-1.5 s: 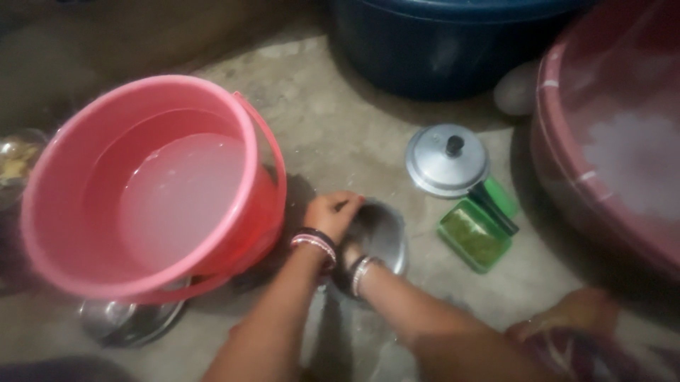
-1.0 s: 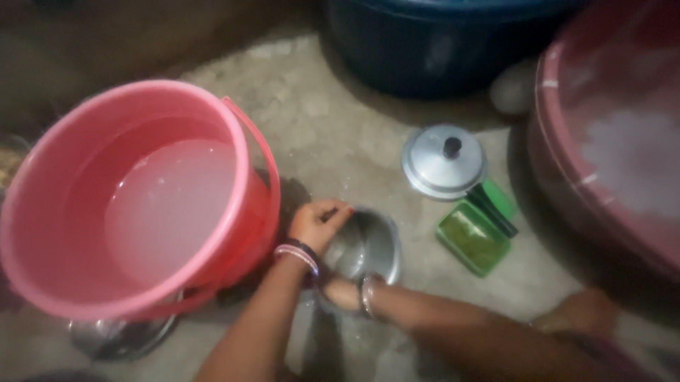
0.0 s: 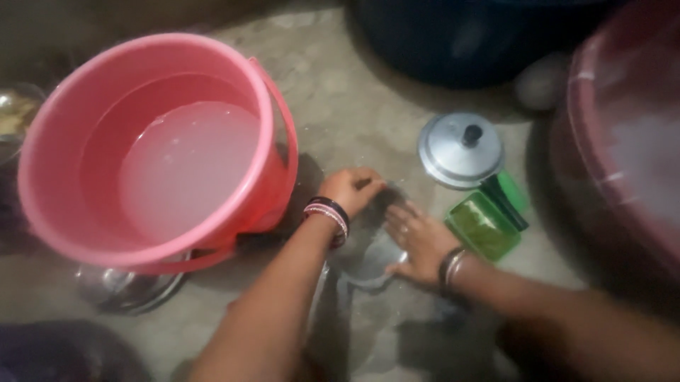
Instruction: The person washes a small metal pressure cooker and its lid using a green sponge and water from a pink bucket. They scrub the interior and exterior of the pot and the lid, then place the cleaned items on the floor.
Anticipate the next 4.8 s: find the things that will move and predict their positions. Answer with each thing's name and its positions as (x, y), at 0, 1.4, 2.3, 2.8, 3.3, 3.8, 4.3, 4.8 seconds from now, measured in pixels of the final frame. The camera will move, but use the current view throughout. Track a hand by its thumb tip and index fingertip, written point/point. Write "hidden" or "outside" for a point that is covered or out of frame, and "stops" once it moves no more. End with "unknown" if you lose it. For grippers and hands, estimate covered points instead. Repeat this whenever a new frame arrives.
small metal pressure cooker pot: (370, 240) (375, 250) (381, 254) (376, 252) (377, 250) (374, 254) (388, 259) (388, 248)
grey steel wool scrubber: (450, 308) (444, 191) (400, 208) (399, 210) (416, 225) (410, 237) (386, 191) (406, 170)
left hand: (383, 185)/(380, 181) (374, 208)/(368, 197) (363, 216)/(373, 202) (372, 217)/(384, 200) (340, 226)/(353, 202) (337, 235)/(351, 206) (350, 232)/(364, 202) (350, 226)/(366, 199)
right hand: (385, 274)/(389, 229) (459, 183)/(461, 173) (407, 182)/(413, 192) (404, 171)/(408, 181) (423, 194)/(415, 207) (427, 215)/(424, 222) (373, 176)/(384, 182) (398, 167)/(404, 167)

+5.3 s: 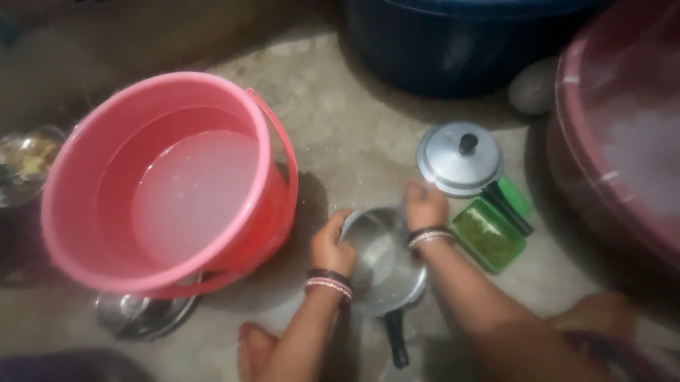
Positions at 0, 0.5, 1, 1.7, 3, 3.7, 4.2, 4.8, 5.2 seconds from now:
small metal pressure cooker pot: (380, 261) (379, 265) (379, 265) (383, 263) (394, 258) (392, 251) (388, 252) (387, 254) (387, 258)
grey steel wool scrubber: (403, 215) (420, 221) (404, 216) (405, 212) (382, 230) (374, 229) (371, 237) (370, 229) (372, 261)
left hand: (340, 243)/(354, 215) (345, 243)/(359, 212) (348, 246)/(359, 215) (349, 243)/(361, 214) (361, 236)/(373, 207) (356, 230)/(372, 205) (353, 232)/(370, 207) stops
right hand: (409, 182)/(417, 185) (429, 185)/(433, 192) (414, 178)/(418, 185) (411, 176)/(414, 179) (372, 266)/(376, 262) (371, 259)/(375, 244) (381, 264)/(382, 232) (373, 234)/(369, 229) (369, 284)/(375, 268)

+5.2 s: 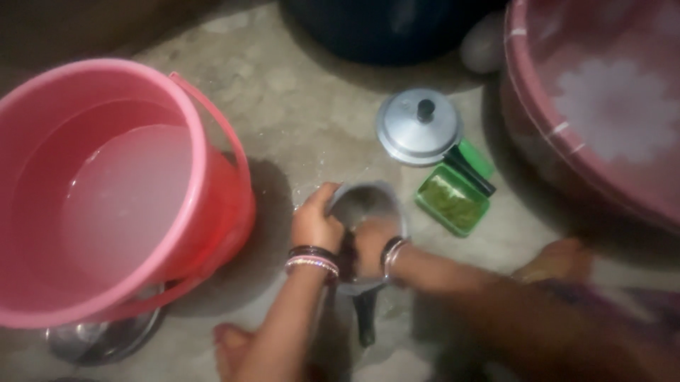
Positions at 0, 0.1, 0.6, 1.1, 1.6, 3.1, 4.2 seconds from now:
small metal pressure cooker pot: (363, 236) (364, 236) (362, 235) (351, 231) (335, 230) (333, 224) (348, 218)
green sponge: (452, 201) (452, 201) (452, 201) (452, 201) (445, 196) (321, 196) (315, 219)
grey steel wool scrubber: (350, 240) (353, 215) (379, 236) (410, 261) (447, 291) hidden hidden
left hand: (325, 217)/(338, 185) (329, 217)/(342, 184) (324, 214)/(339, 186) (313, 216)/(326, 186) (294, 217)/(286, 190) (306, 217)/(312, 219) (312, 223)/(313, 221)
right hand: (350, 264)/(354, 247) (354, 258)/(356, 244) (390, 248)/(381, 242) (330, 277)/(326, 265) (443, 230)/(434, 218) (329, 205)/(329, 190) (329, 239)/(318, 213)

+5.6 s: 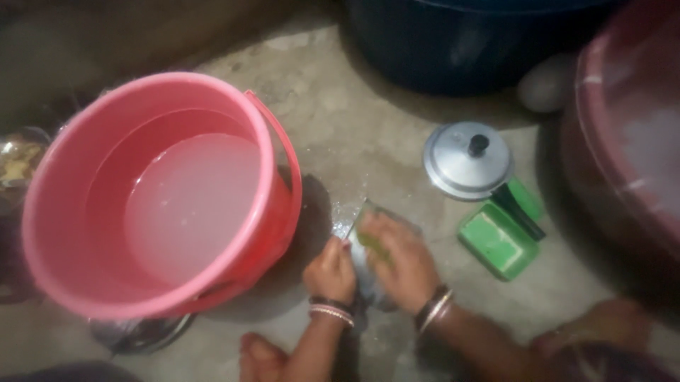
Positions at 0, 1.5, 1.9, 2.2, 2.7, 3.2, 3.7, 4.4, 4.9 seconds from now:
small metal pressure cooker pot: (377, 255) (374, 266) (373, 269) (371, 267) (370, 266) (381, 269) (396, 260) (383, 264) (394, 254)
green sponge: (371, 236) (376, 215) (376, 233) (360, 240) (357, 239) (395, 228) (416, 220) (385, 226) (433, 271)
left hand: (344, 248)/(344, 245) (343, 256)/(339, 262) (343, 255)/(338, 264) (341, 256)/(336, 263) (338, 257)/(336, 263) (356, 235)/(348, 239) (363, 213)/(363, 232) (364, 214)/(363, 233) (373, 212)/(349, 238)
right hand: (378, 256)/(371, 231) (365, 232)/(355, 217) (355, 234)/(352, 219) (352, 248)/(351, 226) (353, 240)/(352, 213) (388, 232)/(405, 202) (396, 219)/(431, 183) (391, 242)/(407, 206) (428, 218)/(413, 221)

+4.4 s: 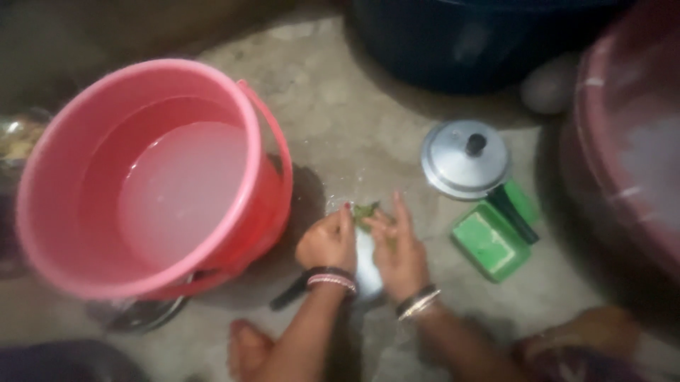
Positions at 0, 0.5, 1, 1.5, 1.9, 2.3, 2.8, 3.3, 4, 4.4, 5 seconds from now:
small metal pressure cooker pot: (368, 258) (378, 248) (384, 254) (399, 237) (406, 255) (412, 276) (428, 282) (423, 286) (415, 266) (430, 253) (419, 256)
green sponge: (372, 220) (422, 267) (437, 201) (446, 190) (453, 212) (381, 236) (411, 237) (413, 239) hidden hidden (395, 278)
left hand: (350, 206)/(350, 226) (358, 205)/(334, 230) (353, 219)/(336, 239) (348, 215)/(340, 249) (363, 222)/(353, 239) (357, 217)/(378, 217) (371, 219)/(392, 237) (367, 219)/(388, 238) (360, 221)/(376, 245) (347, 220)/(363, 252) (374, 211)/(356, 245)
right hand: (376, 236)/(395, 201) (419, 214)/(406, 217) (422, 196)/(434, 163) (426, 194)/(439, 143) (440, 216)/(451, 172) (403, 250)/(388, 207) (406, 239)/(405, 179) (405, 241)/(407, 178) (436, 254)/(438, 206) (419, 280)/(408, 232) (398, 288)/(414, 213)

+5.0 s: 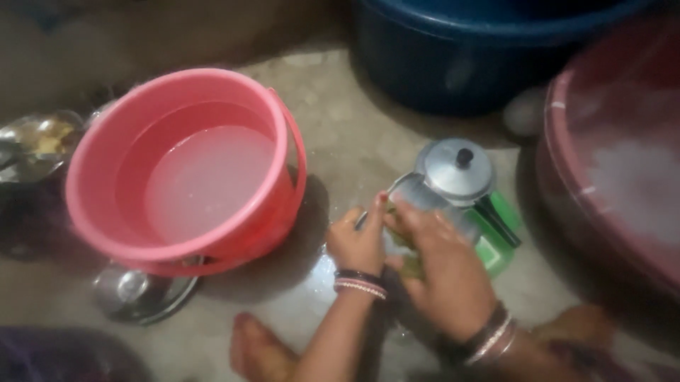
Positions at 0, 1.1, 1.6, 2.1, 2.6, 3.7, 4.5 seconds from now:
small metal pressure cooker pot: (420, 233) (373, 258) (367, 267) (373, 268) (368, 266) (369, 267) (375, 268)
green sponge: (404, 240) (418, 299) (408, 266) (398, 232) (389, 228) (383, 229) (393, 228)
left hand: (383, 194)/(365, 227) (329, 220)/(318, 240) (368, 223)/(339, 234) (351, 232)/(334, 258) (346, 234)/(330, 256) (345, 235)/(330, 259) (358, 235)/(340, 250)
right hand: (405, 252)/(421, 183) (422, 244)/(419, 225) (400, 242)/(414, 217) (388, 229)/(404, 202) (378, 233)/(388, 202) (376, 235)/(388, 205) (388, 231)/(393, 202)

